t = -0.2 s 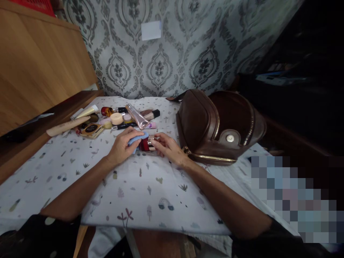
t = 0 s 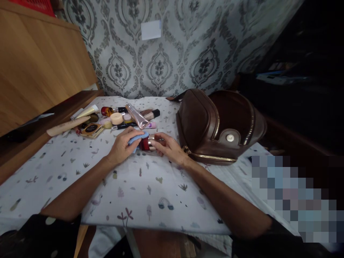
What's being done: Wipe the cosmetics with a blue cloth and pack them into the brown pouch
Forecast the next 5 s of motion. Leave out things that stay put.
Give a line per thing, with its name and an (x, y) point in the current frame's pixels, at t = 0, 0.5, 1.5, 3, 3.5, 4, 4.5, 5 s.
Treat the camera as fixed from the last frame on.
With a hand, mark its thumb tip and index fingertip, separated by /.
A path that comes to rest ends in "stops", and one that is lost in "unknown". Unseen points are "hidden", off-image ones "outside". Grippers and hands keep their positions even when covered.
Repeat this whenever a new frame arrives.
red cosmetic jar with rose-gold lid: (148, 143) (149, 142) (150, 142) (155, 137) (151, 142) stops
blue cloth: (137, 139) (138, 138) (139, 139) (147, 148) (135, 145) (136, 147) (136, 145) (136, 147)
left hand: (140, 139)/(145, 135) (141, 138)/(145, 135) (141, 140)/(147, 135) (144, 149)/(152, 149) (137, 143)/(142, 141) (140, 145)/(143, 145) (140, 137)/(141, 136) (140, 143)/(143, 144)
right hand: (149, 143)/(150, 137) (150, 142)/(152, 136) (151, 139)/(154, 139) (155, 136)/(158, 134) (151, 142)/(153, 137) (151, 143)/(151, 136) (150, 149)/(150, 137) (148, 154)/(150, 138)

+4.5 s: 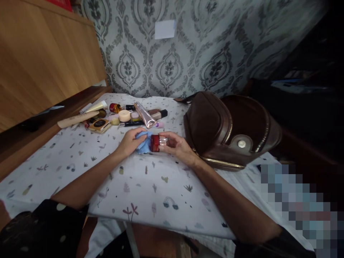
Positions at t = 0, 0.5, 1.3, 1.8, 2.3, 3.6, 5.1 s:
red cosmetic jar with rose-gold lid: (157, 143) (157, 143) (156, 143) (165, 143) (160, 144) (158, 144) (201, 94)
blue cloth: (144, 143) (144, 146) (144, 137) (161, 140) (155, 148) hidden hidden
left hand: (148, 136)/(148, 135) (147, 141)/(150, 142) (147, 132)/(150, 129) (161, 147)/(165, 147) (157, 144)/(159, 146) (194, 103)/(200, 103) (182, 104)/(193, 103)
right hand: (158, 148)/(158, 136) (156, 153)/(157, 137) (154, 151)/(158, 127) (154, 152)/(158, 126) (152, 153)/(158, 129) (151, 153)/(155, 137) (195, 97)/(203, 93)

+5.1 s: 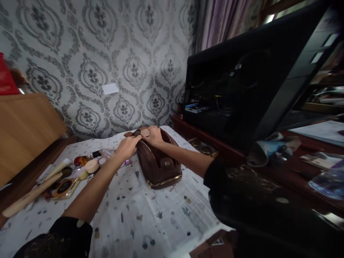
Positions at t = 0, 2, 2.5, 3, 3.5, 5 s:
blue cloth: hidden (135, 161) (121, 185) (123, 185) (124, 184) (121, 170)
shiny pink metallic tube: (107, 153) (107, 153) (107, 153) (107, 153) (107, 153) (123, 159)
left hand: (133, 146)/(141, 142) (133, 154)/(133, 138) (122, 182)/(124, 181) (123, 183)/(125, 182) (122, 183)/(124, 185) (121, 160)/(124, 159)
right hand: (142, 136)/(147, 131) (153, 126)/(151, 124) (123, 177)/(122, 170) (125, 178)/(123, 176) (126, 180)/(121, 181) (125, 180)/(122, 181)

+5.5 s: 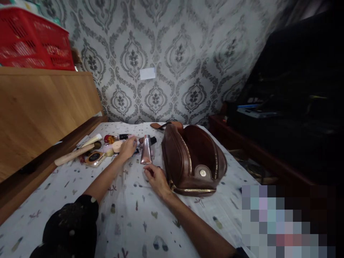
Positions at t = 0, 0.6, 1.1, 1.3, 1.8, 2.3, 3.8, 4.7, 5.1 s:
blue cloth: (135, 152) (133, 149) (134, 149) (134, 150) (130, 147) (128, 173) (139, 172) (141, 180) (136, 188)
dark red bottle with white cap: (141, 140) (141, 140) (141, 140) (141, 140) (138, 145) (145, 173) (141, 174) stops
left hand: (136, 143)/(137, 141) (139, 143)/(137, 143) (140, 143)/(137, 140) (140, 144)/(137, 143) (132, 141)/(131, 139) (135, 158)/(133, 159) (141, 167)/(146, 160) (135, 180)/(144, 180) (133, 186)/(140, 189)
right hand: (146, 171)/(142, 171) (146, 172)/(141, 170) (146, 172)/(142, 170) (146, 171)/(141, 170) (146, 172)/(142, 169) (135, 180)/(138, 161) (146, 166)/(143, 158) (147, 162)/(146, 159) (147, 164)/(146, 159)

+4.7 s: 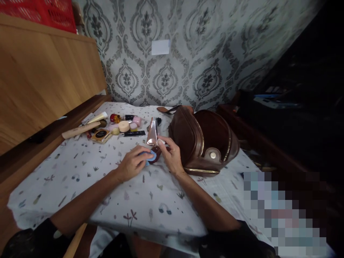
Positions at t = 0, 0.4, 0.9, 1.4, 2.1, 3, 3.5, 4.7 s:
blue cloth: (150, 157) (144, 164) (148, 152) (142, 150) (146, 149) (148, 155) (145, 154) (148, 153)
dark red bottle with white cap: (156, 150) (155, 151) (156, 151) (154, 152) (153, 151) (155, 146) (153, 146) (153, 144)
left hand: (145, 157)/(154, 157) (141, 162)/(148, 166) (146, 156)/(154, 155) (141, 148)/(148, 146) (144, 152)/(150, 148) (147, 158)/(153, 161) (140, 156)/(148, 159) (146, 157)/(151, 159)
right hand: (158, 141)/(156, 138) (158, 143)/(155, 139) (156, 143)/(154, 140) (156, 144)/(152, 141) (150, 142)/(150, 141) (155, 136)/(156, 140) stops

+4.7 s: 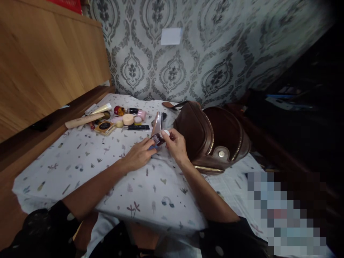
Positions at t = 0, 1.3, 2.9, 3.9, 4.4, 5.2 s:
blue cloth: (153, 148) (145, 143) (163, 150) (155, 151) (153, 151) (154, 154)
dark red bottle with white cap: (160, 138) (153, 145) (211, 142) (222, 108) hidden hidden
left hand: (151, 151)/(156, 153) (142, 144)/(151, 139) (171, 139)/(173, 131) unknown
right hand: (161, 131)/(165, 139) (156, 139)/(155, 137) (224, 134)/(217, 124) (226, 112)/(221, 109) (209, 117)/(206, 112) (209, 119)/(205, 116)

